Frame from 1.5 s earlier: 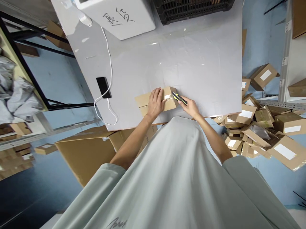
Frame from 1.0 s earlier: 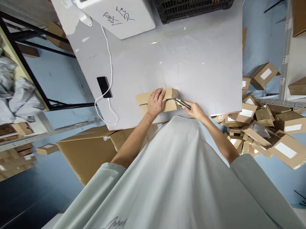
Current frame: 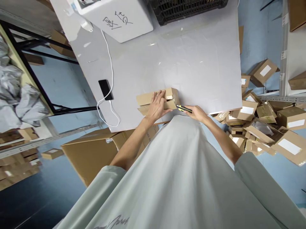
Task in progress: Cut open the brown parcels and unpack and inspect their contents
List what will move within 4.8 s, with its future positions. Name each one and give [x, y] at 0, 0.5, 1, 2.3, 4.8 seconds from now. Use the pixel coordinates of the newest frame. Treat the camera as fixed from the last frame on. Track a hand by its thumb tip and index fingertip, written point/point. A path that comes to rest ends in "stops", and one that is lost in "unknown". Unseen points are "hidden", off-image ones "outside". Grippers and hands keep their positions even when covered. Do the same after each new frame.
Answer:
small brown cardboard box: [158, 101] [158, 101] [161, 100] [161, 98] [199, 66]
yellow and black utility knife: [184, 109] [206, 94] [207, 98] stops
orange card pack: hidden hidden hidden [165, 97] [143, 99]
left hand: [174, 111]/[169, 101] [152, 104]/[143, 92] [153, 103]/[149, 92] [161, 105]/[159, 104] [146, 99]/[142, 101]
right hand: [184, 111]/[180, 107] [207, 97]/[207, 94] [176, 102]/[180, 92] [180, 108]/[174, 101] [216, 84]/[220, 80]

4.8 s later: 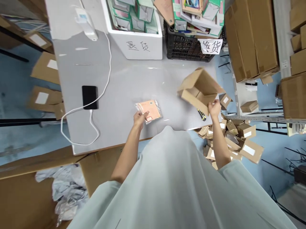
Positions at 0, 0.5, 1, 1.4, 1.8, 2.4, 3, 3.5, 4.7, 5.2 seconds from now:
small brown cardboard box: [200, 91] [207, 91] [215, 90] stops
orange card pack: [150, 111] [153, 112] [155, 113] [158, 112] [160, 114] [163, 118] [163, 116] [164, 116] [171, 114] [171, 118]
clear plastic bag: [150, 111] [154, 111] [158, 112] [159, 112] [163, 113] [168, 116] [168, 113] [169, 114] [173, 115] [172, 118]

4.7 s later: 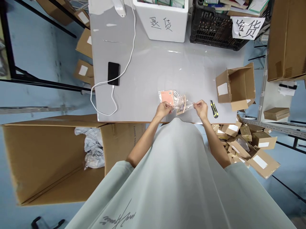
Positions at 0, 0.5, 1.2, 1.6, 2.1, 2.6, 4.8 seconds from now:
orange card pack: [181, 104] [179, 107] [185, 101] [181, 103] [179, 103] [187, 105] [172, 94]
clear plastic bag: [182, 104] [181, 107] [181, 101] [182, 98] [178, 97] [178, 98] [209, 108]
left hand: [176, 107]/[171, 108] [182, 109]/[177, 109] unknown
right hand: [191, 102]/[196, 106] [182, 110]/[187, 107] [189, 102]/[191, 103] [186, 104]/[188, 101] [182, 101]/[184, 104] [197, 102]/[198, 103] [226, 103]/[222, 102]

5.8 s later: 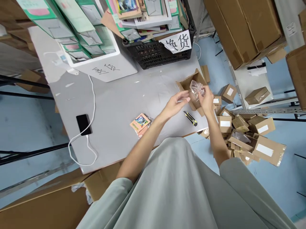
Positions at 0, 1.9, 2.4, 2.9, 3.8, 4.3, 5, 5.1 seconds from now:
orange card pack: [144, 130] [142, 128] [132, 133] [146, 139] [147, 138] [148, 141] [142, 129] [144, 136]
clear plastic bag: [197, 89] [194, 96] stops
clear plastic bag: hidden [145, 127] [140, 132] [148, 138] [150, 137] [149, 140] [145, 137] [146, 138]
right hand: [198, 91]/[199, 89] [152, 125]/[154, 122] [131, 134]/[141, 132] [138, 141]/[151, 135] [152, 133]/[160, 135] [147, 136]/[153, 137] [139, 137]/[144, 137] [139, 137]/[144, 136]

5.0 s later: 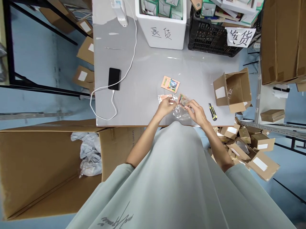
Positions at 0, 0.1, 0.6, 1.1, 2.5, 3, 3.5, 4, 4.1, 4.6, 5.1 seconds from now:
orange card pack: [184, 102] [182, 109] [182, 108] [178, 107] [171, 103] [170, 103] [170, 103] [169, 104] [169, 104] [166, 101] [167, 103]
clear plastic bag: [181, 110] [181, 112] [187, 108] [181, 112] [182, 110] [182, 110] [182, 110] [181, 112] [182, 111] [178, 109] [179, 110]
left hand: [179, 105]/[175, 101] [180, 104]/[177, 103] [172, 110]/[173, 104] [167, 110]/[169, 105] [163, 103]/[161, 104] [162, 103]/[161, 104] [161, 104]/[160, 104] [160, 104]/[159, 104] [160, 104]/[160, 105] [156, 101]/[155, 102] [157, 103]/[157, 103]
right hand: [185, 106]/[184, 109] [185, 106]/[184, 109] [206, 101]/[206, 102] [195, 96]/[195, 101] [205, 100]/[205, 103] [204, 99]/[205, 103] [203, 100]/[205, 103] [204, 103]/[205, 103] [205, 103]/[206, 101] [206, 98]/[203, 98] [184, 102]/[183, 104]

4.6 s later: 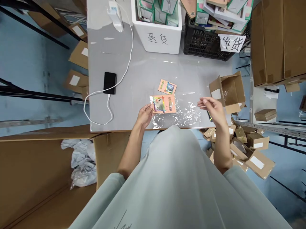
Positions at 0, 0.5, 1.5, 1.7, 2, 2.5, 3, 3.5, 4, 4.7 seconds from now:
orange card pack: [164, 104] [165, 106] [166, 104] [172, 107] [191, 104] [182, 92] stops
clear plastic bag: [176, 111] [177, 113] [178, 111] [174, 113] [156, 103] [147, 103] [156, 105] [190, 106] [223, 100] [222, 92]
left hand: [154, 105]/[153, 106] [155, 106]/[155, 107] [156, 103]/[154, 105] [161, 105]/[159, 105] [138, 99]/[136, 103] [139, 100]/[137, 102] [146, 99]/[142, 100] [189, 110]/[188, 103] [222, 104]/[224, 102] [182, 104]/[180, 101]
right hand: [203, 100]/[201, 101] [183, 105]/[182, 107] [197, 104]/[192, 107] [179, 110]/[180, 110] [194, 106]/[196, 109] [182, 94]/[183, 97] [189, 93]/[182, 97] [189, 101]/[189, 93] [220, 107]/[223, 97] [219, 97]/[227, 95]

